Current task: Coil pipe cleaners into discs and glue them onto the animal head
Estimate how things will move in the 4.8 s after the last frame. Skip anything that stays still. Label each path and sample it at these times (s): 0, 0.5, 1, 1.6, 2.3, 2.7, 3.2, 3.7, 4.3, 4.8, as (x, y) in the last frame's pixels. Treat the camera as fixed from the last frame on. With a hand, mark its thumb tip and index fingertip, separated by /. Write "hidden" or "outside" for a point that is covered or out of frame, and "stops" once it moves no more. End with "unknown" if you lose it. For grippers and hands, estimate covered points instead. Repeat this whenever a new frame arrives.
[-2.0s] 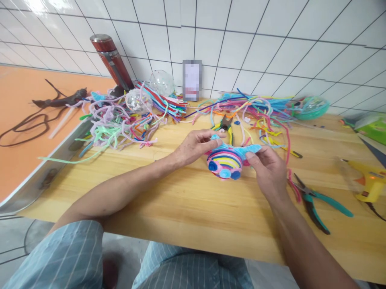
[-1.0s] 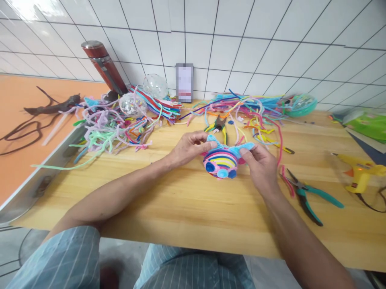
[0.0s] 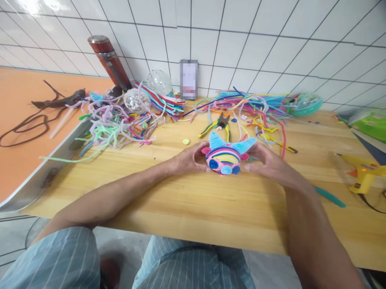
striped pipe cleaner animal head: (224, 158) (227, 146) (224, 145) stops
left hand: (215, 173)/(222, 148) (220, 161)/(218, 148) (217, 159)/(215, 148) (214, 160)/(214, 141) (213, 160)/(212, 141) (214, 161)/(211, 137) (215, 161)/(212, 141) (216, 162)/(211, 143) stops
right hand: (240, 165)/(238, 149) (242, 147)/(239, 142) (237, 148)/(232, 145) (238, 154)/(237, 149) stops

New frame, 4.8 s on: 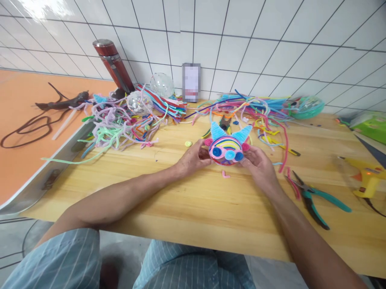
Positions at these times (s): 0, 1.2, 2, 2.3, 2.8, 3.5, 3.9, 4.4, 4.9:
small black button: hidden hidden hidden hidden (261, 144) (253, 165) stops
left hand: (217, 162)/(211, 147) (205, 144)/(202, 144) (242, 222)/(218, 214) (242, 223)/(219, 215) (241, 219)/(218, 211) (242, 225)/(219, 216) (241, 226)/(218, 217) (242, 221)/(218, 212) (242, 225)/(219, 214)
right hand: (239, 157)/(241, 147) (280, 145)/(273, 146) (261, 148)/(256, 148) (245, 147)/(242, 148) (263, 143)/(262, 149) (265, 155)/(259, 156) (280, 149)/(278, 149) (289, 154)/(282, 150) (275, 151)/(274, 151)

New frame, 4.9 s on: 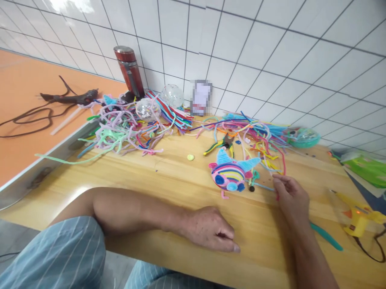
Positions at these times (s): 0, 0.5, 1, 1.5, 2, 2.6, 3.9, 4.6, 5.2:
pale pink pipe cleaner: hidden hidden hidden hidden (318, 146) (322, 163) (260, 209) (260, 209) hidden
pale pink pipe cleaner: hidden hidden hidden hidden hidden hidden hidden (307, 173) (347, 259)
mint green pipe cleaner: hidden hidden hidden hidden hidden hidden hidden (296, 156) (337, 218)
left hand: (238, 256)/(215, 241) (238, 261)/(216, 245) (240, 260)/(218, 248) (238, 256)/(215, 243) (237, 254)/(214, 241) (236, 254)/(214, 242) (238, 242)/(243, 219) (248, 263)/(245, 269) (324, 261)/(316, 252)
right hand: (275, 179)/(273, 178) (259, 143)/(255, 143) (253, 132)/(250, 132) (318, 131)/(313, 123) (343, 133)/(337, 128) (385, 180)/(381, 169) (291, 174)/(290, 172) (325, 178)/(326, 183) (312, 239)/(306, 227)

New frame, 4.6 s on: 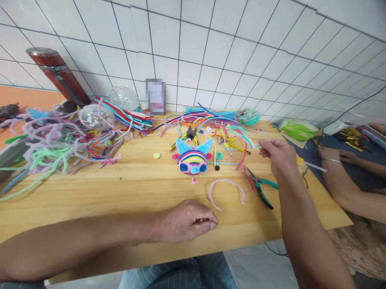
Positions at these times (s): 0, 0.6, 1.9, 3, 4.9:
pale pink pipe cleaner: (249, 142) (269, 191) (248, 193) (246, 231) (179, 241)
mint green pipe cleaner: (239, 131) (261, 166) (255, 189) (259, 194) (288, 154)
left hand: (214, 225)/(214, 233) (256, 198)/(254, 195) (250, 199)/(244, 200) (252, 200)/(241, 204) (207, 217)/(202, 221)
right hand: (258, 142)/(261, 145) (250, 187)/(249, 181) (242, 205)/(245, 209) (249, 198)/(252, 204) (277, 161)/(283, 170)

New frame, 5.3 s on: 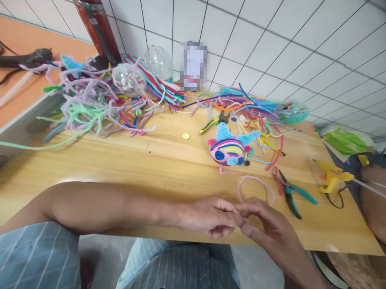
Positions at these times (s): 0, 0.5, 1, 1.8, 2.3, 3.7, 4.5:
pale pink pipe cleaner: (241, 218) (254, 217) (248, 211) (241, 219) (239, 220) (233, 209) (257, 177)
left hand: (251, 224)/(234, 229) (242, 223)/(241, 235) (239, 215)/(228, 222) (244, 228)/(238, 229) (241, 232)/(230, 228) (229, 208)/(225, 212) (262, 178)/(246, 180)
right hand: (242, 221)/(236, 213) (272, 218)/(270, 221) (282, 219)/(284, 214) (249, 217)/(243, 219) (250, 216)/(244, 219) (240, 208)/(238, 215) (261, 180)/(259, 184)

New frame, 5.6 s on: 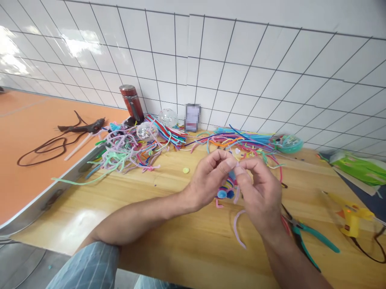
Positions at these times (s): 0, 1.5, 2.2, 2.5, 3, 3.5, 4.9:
pale pink pipe cleaner: (237, 181) (230, 186) (233, 168) (229, 187) (236, 190) (238, 190) (237, 184)
left hand: (238, 157)/(231, 167) (238, 161)/(230, 170) (237, 166)/(230, 169) (239, 161)/(229, 165) (234, 166)/(229, 169) (235, 169)/(230, 173) (234, 156)/(231, 167)

